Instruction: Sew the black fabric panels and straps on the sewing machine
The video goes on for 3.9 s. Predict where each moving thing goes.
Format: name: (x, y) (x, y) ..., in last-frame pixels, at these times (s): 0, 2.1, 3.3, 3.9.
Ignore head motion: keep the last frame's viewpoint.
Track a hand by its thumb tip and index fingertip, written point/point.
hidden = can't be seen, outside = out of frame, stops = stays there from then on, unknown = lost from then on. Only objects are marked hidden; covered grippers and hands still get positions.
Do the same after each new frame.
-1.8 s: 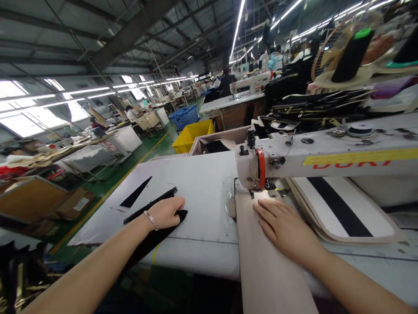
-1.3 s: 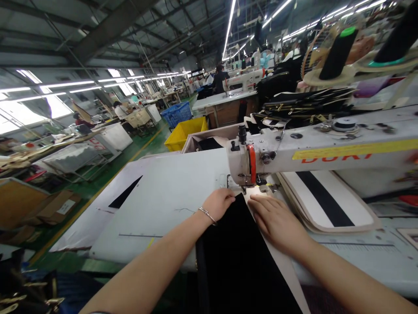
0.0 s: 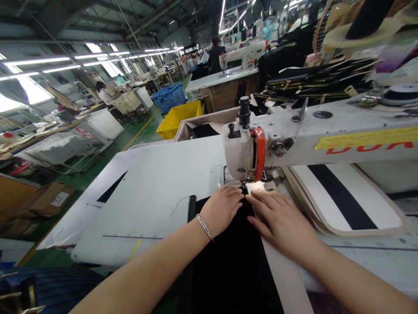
black zippered fabric panel: (229, 266) (218, 215) (216, 174) (214, 163)
beige bag panel: (282, 270) (269, 226) (260, 194) (257, 188)
left hand: (244, 205)/(247, 198) (255, 254)/(259, 236) (242, 212)/(250, 209) (238, 194)/(246, 193)
right hand: (253, 218)/(248, 198) (279, 278)/(262, 267) (261, 230)/(254, 212) (254, 215)/(249, 192)

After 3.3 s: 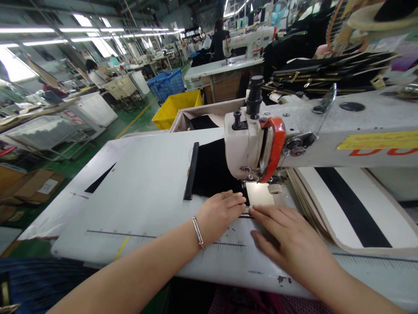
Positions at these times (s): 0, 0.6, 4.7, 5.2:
black zippered fabric panel: (213, 170) (211, 158) hidden hidden
beige bag panel: (353, 206) (353, 206) hidden outside
left hand: (240, 212)/(248, 209) (236, 192)/(244, 191) (210, 256)/(217, 233) (238, 228)/(234, 206)
right hand: (259, 233)/(252, 213) (251, 216)/(248, 191) unknown

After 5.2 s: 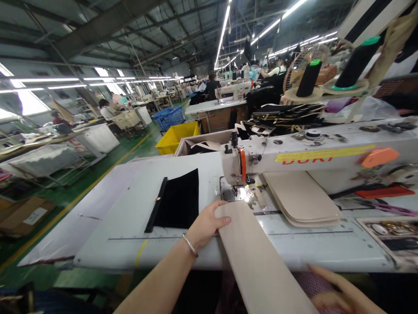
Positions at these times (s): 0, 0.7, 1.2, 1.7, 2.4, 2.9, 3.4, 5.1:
black zippered fabric panel: (175, 203) (175, 203) (175, 203) (175, 203) (173, 246) (220, 259) (223, 252) (220, 232)
beige bag panel: (260, 266) (250, 247) (249, 246) (248, 246) (254, 255) (264, 257) (265, 255) (260, 232)
left hand: (234, 219)/(231, 206) (241, 216)/(244, 205) (241, 214)/(244, 204) (239, 211)/(243, 202) (194, 185)/(189, 191) (233, 199)/(235, 198) (233, 195)/(235, 195) (239, 293)/(252, 278)

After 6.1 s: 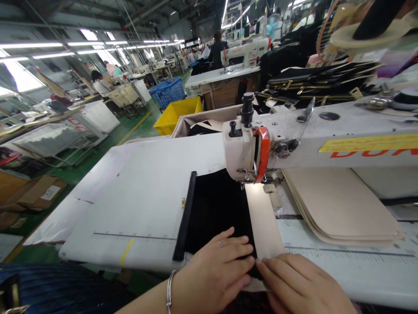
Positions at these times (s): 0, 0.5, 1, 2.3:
black zippered fabric panel: (216, 214) (215, 193) (213, 178) (207, 161)
beige bag panel: (265, 225) (261, 209) (258, 196) (260, 191)
left hand: (251, 279)/(260, 266) (245, 248)/(254, 248) (242, 220)/(249, 217) (235, 194)/(245, 192)
right hand: (277, 282)/(259, 269) (264, 256)/(252, 241) (257, 231)/(250, 213) (251, 209)/(245, 191)

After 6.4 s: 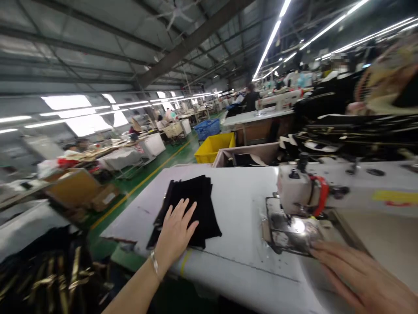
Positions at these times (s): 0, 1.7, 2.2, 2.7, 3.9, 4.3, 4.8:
stack of black zippered panels: (189, 209) (184, 201) stops
beige bag panel: (385, 240) (320, 310) (316, 301) (312, 286) (320, 308) outside outside
black zippered fabric panel: hidden hidden hidden hidden (251, 286) (271, 295) (279, 299)
left hand: (193, 218)/(192, 201) (298, 255)/(303, 241) (293, 244)/(300, 235) (218, 220)/(229, 204) (264, 223)/(267, 226) (284, 224)/(284, 226) (284, 219)/(286, 223)

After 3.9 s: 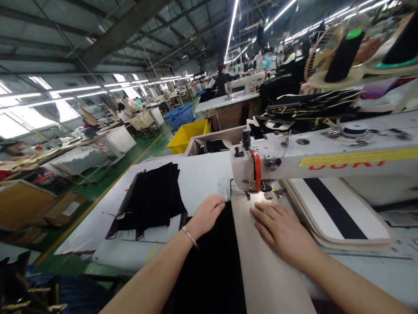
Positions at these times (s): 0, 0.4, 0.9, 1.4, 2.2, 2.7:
beige bag panel: (268, 266) (283, 275) (286, 278) (286, 279) (273, 238) (279, 248)
black zippered fabric panel: (212, 266) (231, 267) (237, 269) (236, 267) (228, 235) (228, 234)
left hand: (225, 205)/(229, 208) (244, 202)/(244, 204) (245, 198)/(246, 201) (246, 214)/(253, 209) outside/(266, 298) (254, 261)/(264, 238)
right hand: (260, 226)/(252, 212) (258, 227)/(251, 209) (256, 228)/(252, 206) (257, 229)/(252, 209) outside/(275, 289) unknown

